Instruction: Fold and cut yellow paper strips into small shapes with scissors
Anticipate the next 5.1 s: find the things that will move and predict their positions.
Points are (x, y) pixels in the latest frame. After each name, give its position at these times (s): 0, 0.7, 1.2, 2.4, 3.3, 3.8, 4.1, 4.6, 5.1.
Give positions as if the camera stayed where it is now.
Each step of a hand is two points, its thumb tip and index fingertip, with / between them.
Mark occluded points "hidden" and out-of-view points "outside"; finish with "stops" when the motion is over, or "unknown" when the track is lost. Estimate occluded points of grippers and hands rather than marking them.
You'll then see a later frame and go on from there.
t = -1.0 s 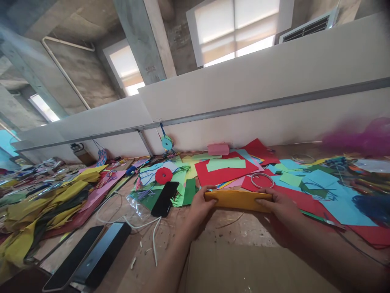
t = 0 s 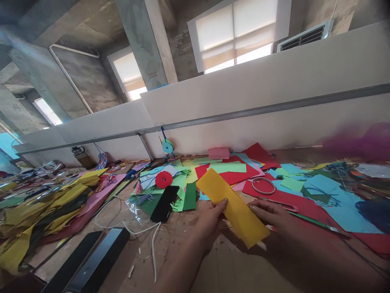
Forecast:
stack of yellow paper strips: (233, 208) (236, 211) (251, 200) (234, 206) (243, 213) (245, 213) (238, 210) (246, 212) (243, 212)
left hand: (228, 200)/(232, 200) (227, 197)/(232, 196) (213, 190)/(202, 182) (232, 202)/(229, 192) (236, 205)/(242, 203) (236, 205)/(245, 207) (232, 202)/(239, 205) (238, 206)/(246, 209) (233, 203)/(241, 206)
right hand: (249, 206)/(245, 210) (247, 213)/(238, 207) (260, 203)/(257, 201) unknown

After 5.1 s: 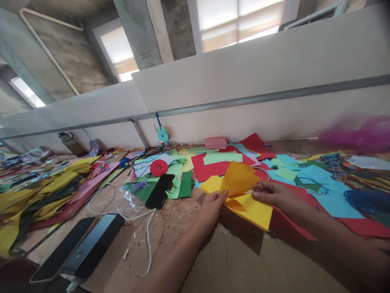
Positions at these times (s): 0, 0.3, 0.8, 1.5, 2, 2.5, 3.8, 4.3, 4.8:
left hand: (228, 191)/(235, 194) (229, 190)/(236, 194) (232, 194)/(239, 198) (234, 196)/(241, 198) (228, 190)/(236, 195) (226, 189)/(232, 192) (226, 188)/(231, 188) (226, 189)/(233, 189) (230, 192)/(238, 197)
right hand: (251, 194)/(255, 195) (252, 189)/(257, 193) (251, 191)/(254, 194) (252, 189)/(250, 191) (251, 195)/(253, 196) (251, 200)/(253, 196) (272, 260)/(274, 256) (249, 199)/(252, 199) (250, 189)/(252, 195)

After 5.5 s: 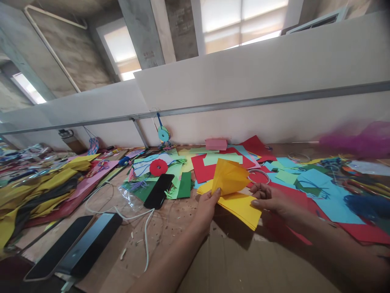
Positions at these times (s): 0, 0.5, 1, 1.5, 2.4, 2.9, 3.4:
left hand: (223, 189)/(228, 189) (225, 190)/(233, 194) (227, 191)/(234, 195) (223, 188)/(229, 190) (224, 189)/(232, 192) (227, 191)/(233, 193) (233, 197)/(239, 198)
right hand: (251, 202)/(253, 193) (251, 200)/(250, 195) (249, 195)/(248, 198) (250, 197)/(256, 197) (249, 205)/(248, 199) (251, 198)/(250, 192) (252, 192)/(251, 192)

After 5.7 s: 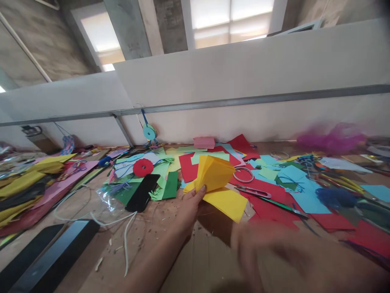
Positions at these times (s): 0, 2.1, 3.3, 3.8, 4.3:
stack of yellow paper strips: (216, 195) (218, 205) (215, 207) (218, 212) (228, 204)
left hand: (209, 187)/(213, 185) (207, 187)/(217, 193) (211, 194)/(214, 194) (222, 229)/(225, 209) (204, 192)/(199, 173)
right hand: (271, 291)/(262, 275) (244, 177)/(237, 189) (238, 212)/(231, 214) (235, 213)/(232, 219) unknown

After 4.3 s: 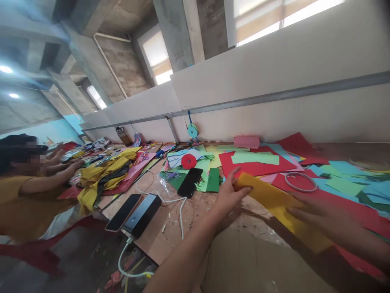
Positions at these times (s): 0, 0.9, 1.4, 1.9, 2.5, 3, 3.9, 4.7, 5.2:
stack of yellow paper strips: (279, 207) (268, 216) (267, 192) (327, 246) (323, 272) (289, 223) (288, 224) (297, 233) (302, 242)
left hand: (251, 189)/(243, 170) (257, 191)/(252, 183) (251, 183)/(239, 168) (283, 257)/(287, 219) (317, 274)/(323, 257) (283, 222)/(289, 214) (287, 220)/(286, 213) (310, 238)/(298, 222) (302, 232)/(297, 226)

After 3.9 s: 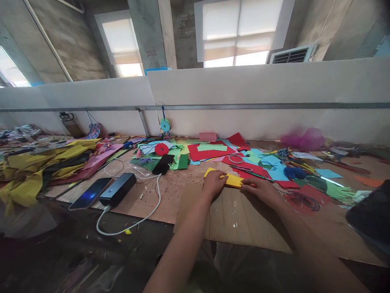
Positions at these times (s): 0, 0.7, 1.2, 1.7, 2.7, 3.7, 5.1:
single yellow paper strip: hidden hidden hidden hidden (235, 163) (216, 166) (220, 164)
left hand: (227, 177)/(227, 175) (235, 181)/(232, 177) (233, 180)/(231, 180) (231, 179)/(231, 181) (223, 165)/(219, 161) unknown
right hand: (243, 185)/(241, 184) (244, 181)/(246, 188) (250, 180)/(243, 184) (278, 232)/(270, 230) (249, 166)/(247, 167) (239, 178)/(230, 173) (240, 172)/(243, 175)

